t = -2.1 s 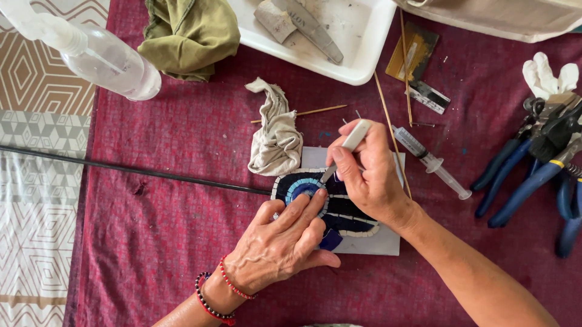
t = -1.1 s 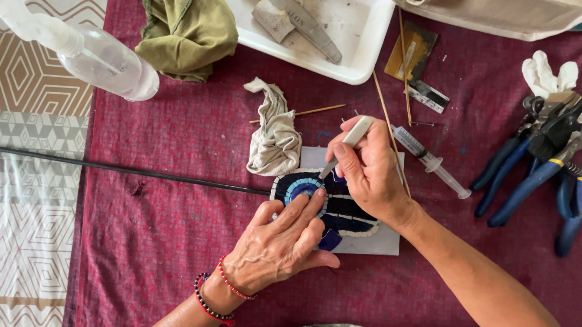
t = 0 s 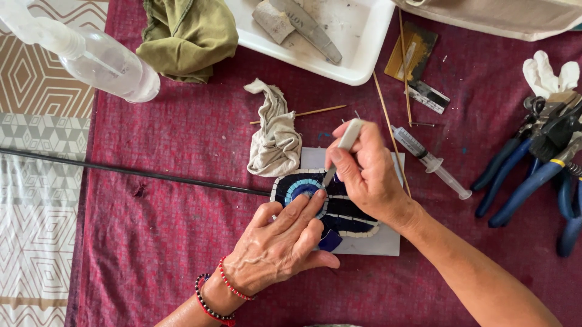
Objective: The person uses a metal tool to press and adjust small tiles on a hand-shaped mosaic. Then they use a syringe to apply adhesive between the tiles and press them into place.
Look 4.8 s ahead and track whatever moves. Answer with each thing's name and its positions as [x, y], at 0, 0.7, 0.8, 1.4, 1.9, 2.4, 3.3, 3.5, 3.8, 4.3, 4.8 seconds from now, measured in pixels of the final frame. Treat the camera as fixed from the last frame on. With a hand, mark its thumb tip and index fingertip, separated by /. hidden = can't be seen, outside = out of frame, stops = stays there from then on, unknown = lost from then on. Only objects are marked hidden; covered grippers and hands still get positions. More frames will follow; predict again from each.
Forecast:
right hand: [335, 150]/[338, 138] [338, 147]/[346, 140] [336, 148]/[343, 140] [339, 146]/[348, 140] [340, 144]/[348, 137] [339, 146]/[347, 137] [336, 148]/[346, 139] [336, 149]/[344, 142] [334, 151]/[343, 142] [340, 147]/[348, 138] [342, 145]/[350, 138]

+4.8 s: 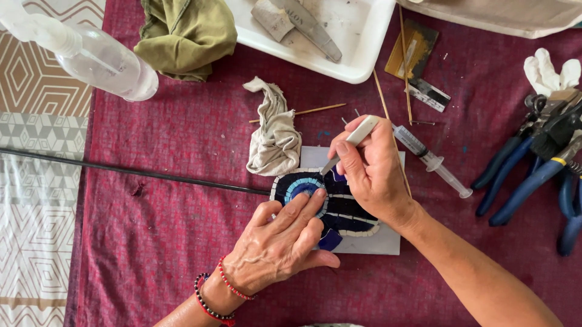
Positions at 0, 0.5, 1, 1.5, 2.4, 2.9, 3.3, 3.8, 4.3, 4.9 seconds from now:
metal tool with white handle: [350, 144] [348, 144] [347, 146] [353, 144] [354, 143] [354, 143] [372, 137] [355, 143] [352, 143] [353, 148]
left hand: [344, 263]/[311, 227] [344, 263]/[311, 227] [344, 264]/[311, 227] [339, 254]/[306, 209] [334, 248]/[299, 208] [332, 252]/[298, 208] [340, 267]/[306, 233] [341, 268]/[310, 235] stops
right hand: [342, 143]/[350, 136] [340, 144]/[351, 134] [339, 146]/[347, 135] [343, 143]/[357, 134] [346, 143]/[357, 135] [346, 143]/[357, 135] [371, 131]/[373, 124] [349, 139]/[353, 127] [346, 141]/[351, 129] [347, 146]/[353, 136]

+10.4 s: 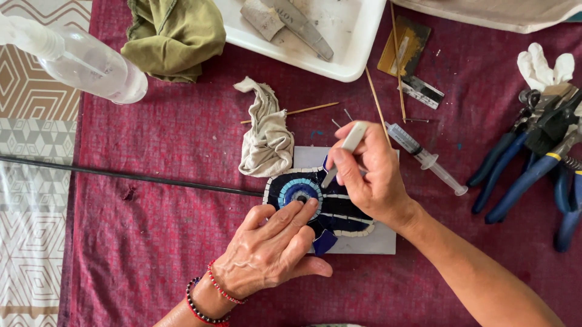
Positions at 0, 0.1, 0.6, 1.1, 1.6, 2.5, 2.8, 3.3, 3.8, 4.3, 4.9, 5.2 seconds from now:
metal tool with white handle: [345, 153] [346, 152] [368, 148] [410, 136] [420, 155] [406, 161] [407, 161] [438, 210] [438, 243] [426, 236] [419, 210] [419, 210]
left hand: [336, 272]/[301, 237] [336, 272]/[302, 237] [348, 269]/[327, 221] [346, 270]/[323, 225] [337, 280]/[318, 234] [343, 295]/[325, 250] [349, 302]/[320, 257] [359, 299]/[335, 259] [366, 303]/[338, 259] [357, 250]/[354, 241] [357, 244]/[353, 247] [347, 239]/[360, 237]
right hand: [337, 151]/[341, 140] [340, 149]/[342, 140] [366, 145]/[370, 137] [413, 130]/[419, 120] [420, 149]/[425, 139] [406, 156]/[413, 149] [406, 155]/[411, 149] [439, 220]/[439, 211] [429, 250]/[442, 252] [405, 259]/[422, 246] [382, 234]/[374, 218] [384, 234]/[374, 223]

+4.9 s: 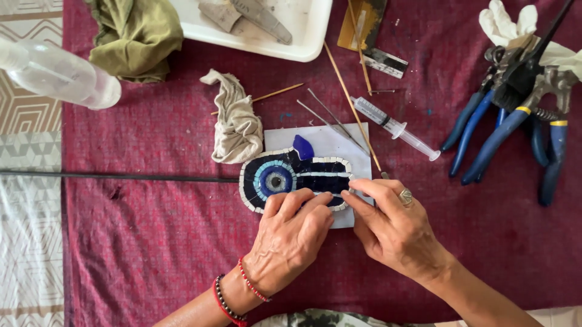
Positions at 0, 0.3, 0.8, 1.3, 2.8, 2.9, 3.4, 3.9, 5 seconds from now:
clear plastic syringe: [396, 128] [396, 128] [396, 128] [396, 128] [396, 128] [396, 128] [396, 128] [413, 121] [392, 150]
left hand: [328, 215]/[324, 219] [318, 212]/[330, 209] [323, 220]/[311, 191] [329, 211]/[330, 193] [321, 213]/[307, 173] [321, 215]/[308, 173] [323, 202]/[324, 206] [289, 190]/[288, 185] [328, 238]/[337, 200]
right hand: [355, 205]/[344, 190] [357, 206]/[344, 195] [340, 217]/[326, 201] [365, 203]/[357, 215] [328, 199]/[327, 198] [328, 199]/[328, 199] [355, 184]/[342, 189] [407, 131]/[421, 117] [401, 172]/[404, 150]

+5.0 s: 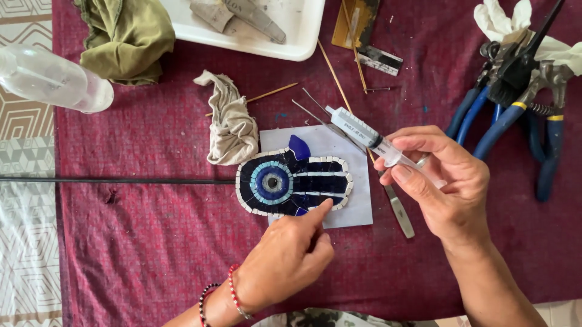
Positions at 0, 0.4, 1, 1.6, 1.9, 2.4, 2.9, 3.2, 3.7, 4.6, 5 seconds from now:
clear plastic syringe: [386, 149] [384, 149] [386, 148] [387, 149] [387, 151] [389, 153] [392, 152] [395, 152] [423, 169] [368, 200] [368, 200]
left hand: [323, 239]/[332, 201] [325, 239]/[334, 203] [314, 196]/[315, 188] [318, 191]/[318, 182] [340, 216]/[327, 200] [338, 208]/[331, 210] [334, 205]/[335, 211] [327, 198]/[328, 200] [286, 189]/[290, 184] [253, 183]/[255, 179] [254, 183]/[256, 179]
right hand: [395, 171]/[397, 149] [391, 172]/[394, 149] [394, 168]/[398, 147] [395, 170]/[397, 148] [396, 173]/[398, 149] [398, 175]/[397, 149] [396, 176]/[399, 146] [395, 183]/[401, 139] [426, 178]/[418, 166] [412, 188]/[371, 202] [413, 190]/[372, 203]

